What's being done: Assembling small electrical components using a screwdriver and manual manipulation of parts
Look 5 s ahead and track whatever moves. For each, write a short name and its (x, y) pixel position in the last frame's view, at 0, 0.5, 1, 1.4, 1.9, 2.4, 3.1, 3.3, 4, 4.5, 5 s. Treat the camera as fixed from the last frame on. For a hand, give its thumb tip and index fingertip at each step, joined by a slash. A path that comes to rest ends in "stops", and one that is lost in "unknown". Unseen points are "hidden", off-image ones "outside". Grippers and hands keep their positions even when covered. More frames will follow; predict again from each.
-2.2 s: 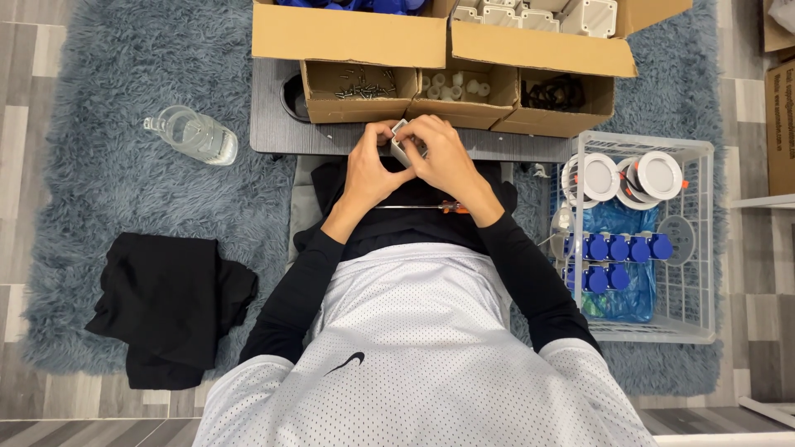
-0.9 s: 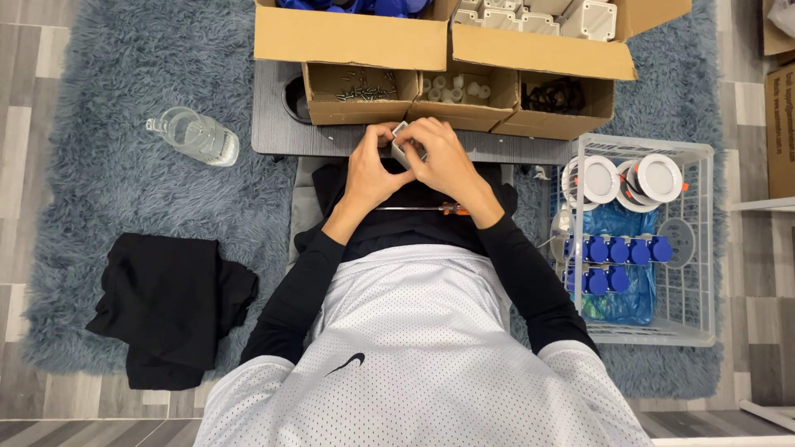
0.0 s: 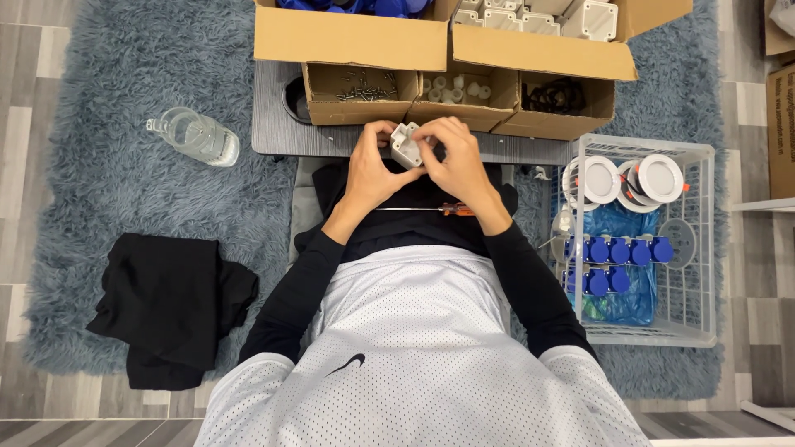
white plastic socket housing: (407, 145) (410, 150) (415, 151) (418, 151) (418, 154) (419, 156) (414, 155) (415, 156) (414, 156) (415, 156) (421, 153)
left hand: (425, 169)/(391, 131) (425, 170)/(411, 128) (422, 175)/(411, 127) (418, 177)/(414, 119) (427, 179)/(424, 126) (437, 178)/(416, 133) stops
right hand: (419, 142)/(413, 141) (425, 140)/(417, 139) (425, 141)/(416, 140) (429, 139)/(428, 128) (430, 139)/(428, 124) (423, 141)/(418, 137) (420, 140)/(409, 138) (420, 141)/(410, 140) (420, 143)/(410, 142) (419, 147)/(410, 145) (432, 149)/(424, 147)

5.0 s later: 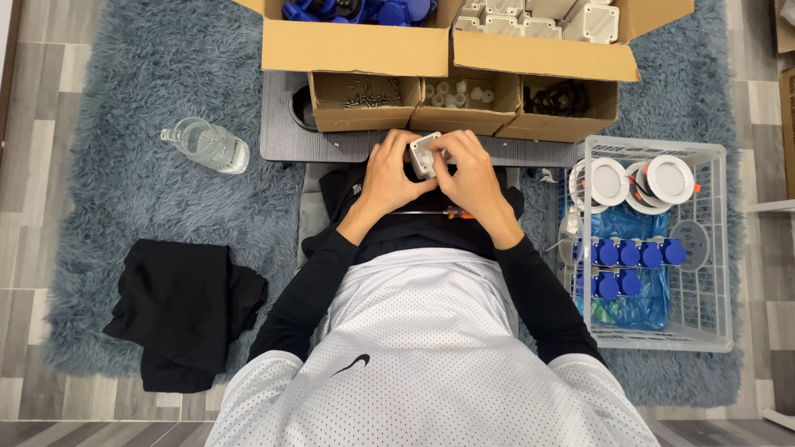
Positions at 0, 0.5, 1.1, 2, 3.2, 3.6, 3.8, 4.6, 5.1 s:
right hand: (437, 152)/(428, 151) (440, 154)/(431, 153) (433, 151)/(425, 151) (440, 152)/(433, 151) (462, 147)/(453, 143) (460, 147)/(454, 142) (451, 146)/(446, 140) (432, 146)/(427, 145) (433, 144)/(427, 143)

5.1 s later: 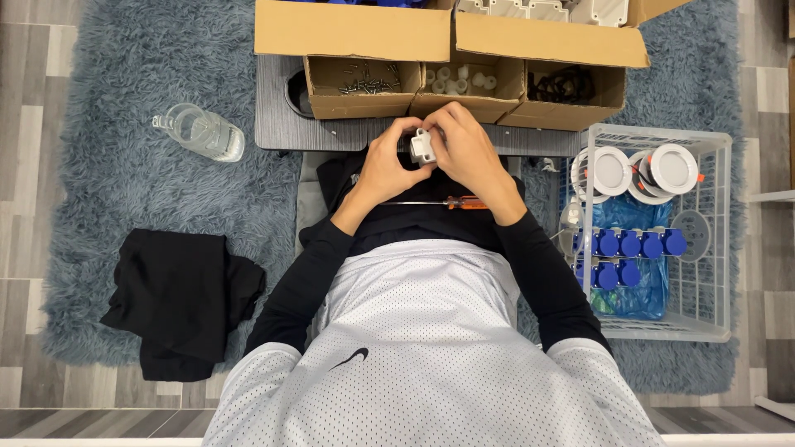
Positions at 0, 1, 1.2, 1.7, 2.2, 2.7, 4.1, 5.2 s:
right hand: (434, 132)/(428, 130) (435, 131)/(427, 131) (435, 132)/(427, 131) (435, 131)/(426, 131) (437, 134)/(428, 133) (437, 133)/(429, 133) (453, 150)/(446, 146) (468, 136)/(460, 133)

